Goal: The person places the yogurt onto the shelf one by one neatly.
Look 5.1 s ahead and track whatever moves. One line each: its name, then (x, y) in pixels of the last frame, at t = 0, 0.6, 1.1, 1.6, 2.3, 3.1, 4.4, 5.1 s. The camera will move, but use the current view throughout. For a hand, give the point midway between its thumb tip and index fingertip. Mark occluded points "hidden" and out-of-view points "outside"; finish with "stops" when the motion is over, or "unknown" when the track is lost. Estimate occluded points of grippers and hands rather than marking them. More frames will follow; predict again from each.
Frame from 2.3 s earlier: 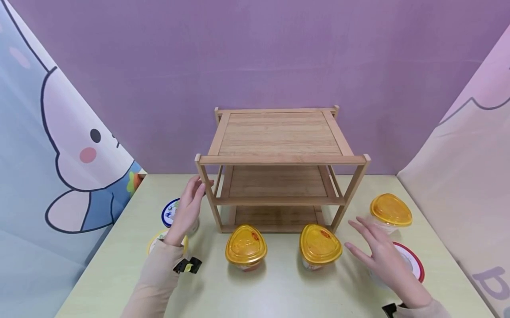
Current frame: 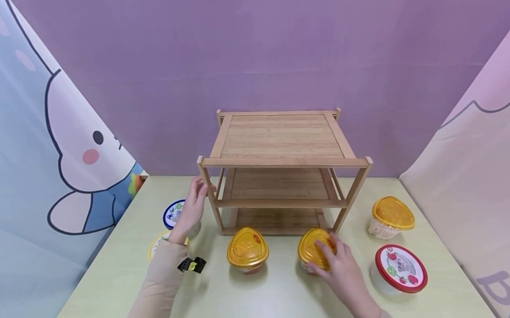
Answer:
peach yogurt cup with orange lid: (316, 250) (318, 251) (319, 252) (319, 252) (318, 252) (313, 239) (264, 182) (243, 146)
right hand: (311, 255) (323, 254) (323, 258) (320, 258) (319, 259) (314, 242) (268, 179) (245, 138)

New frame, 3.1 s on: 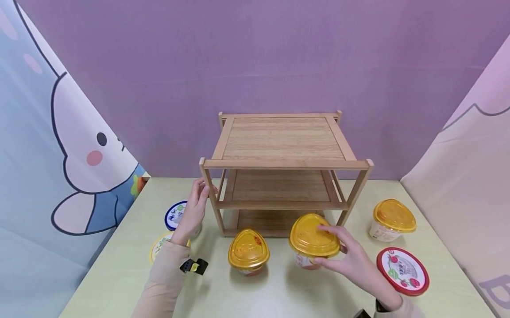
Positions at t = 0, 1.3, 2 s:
peach yogurt cup with orange lid: (313, 240) (265, 183) (245, 148)
right hand: (315, 244) (269, 180) (246, 139)

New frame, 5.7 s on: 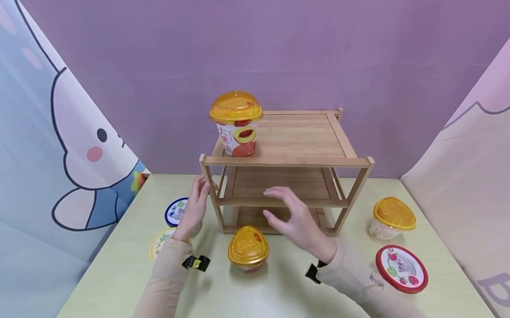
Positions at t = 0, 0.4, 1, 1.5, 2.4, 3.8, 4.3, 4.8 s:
right hand: (263, 205) (259, 224) (254, 239) (249, 248) (248, 249) (249, 251) (250, 252) (253, 249)

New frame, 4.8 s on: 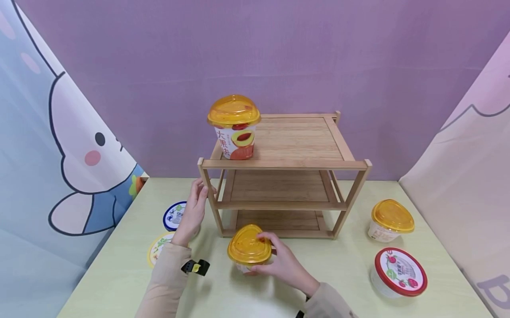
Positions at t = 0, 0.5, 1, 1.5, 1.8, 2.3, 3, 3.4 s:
peach yogurt cup with orange lid: (249, 250) (259, 241) (273, 224) (285, 204) (291, 191) (305, 166) (320, 126) (324, 121)
right hand: (252, 253) (262, 242) (277, 226) (292, 203) (298, 190) (315, 159) (329, 113) (333, 108)

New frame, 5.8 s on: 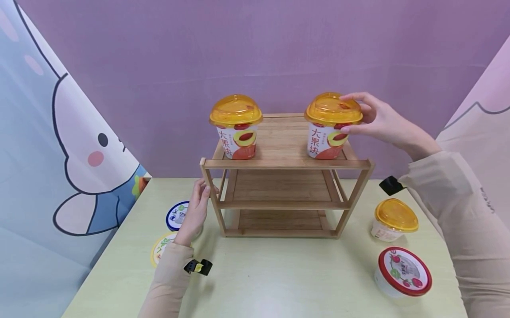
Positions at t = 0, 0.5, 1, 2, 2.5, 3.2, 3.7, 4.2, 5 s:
right hand: (340, 115) (346, 108) (364, 113) (387, 176) (392, 204) (402, 236) (394, 254) (393, 267) (393, 272)

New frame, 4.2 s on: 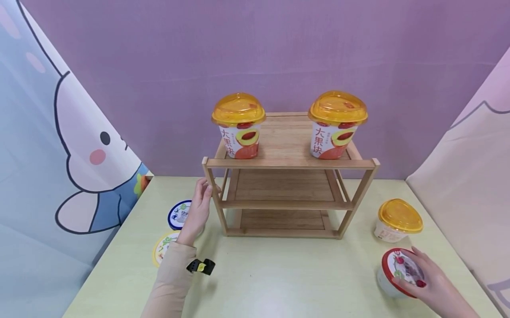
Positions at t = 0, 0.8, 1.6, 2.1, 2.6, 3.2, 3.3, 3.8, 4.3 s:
white yogurt tub with red-rimmed lid: (403, 274) (400, 272) (397, 272) (397, 272) (393, 271) (388, 270) (387, 270) (385, 269) (383, 269)
right hand: (397, 268) (396, 273) (396, 269) (393, 275) (391, 274) (383, 268) (383, 268) (379, 263) (384, 257)

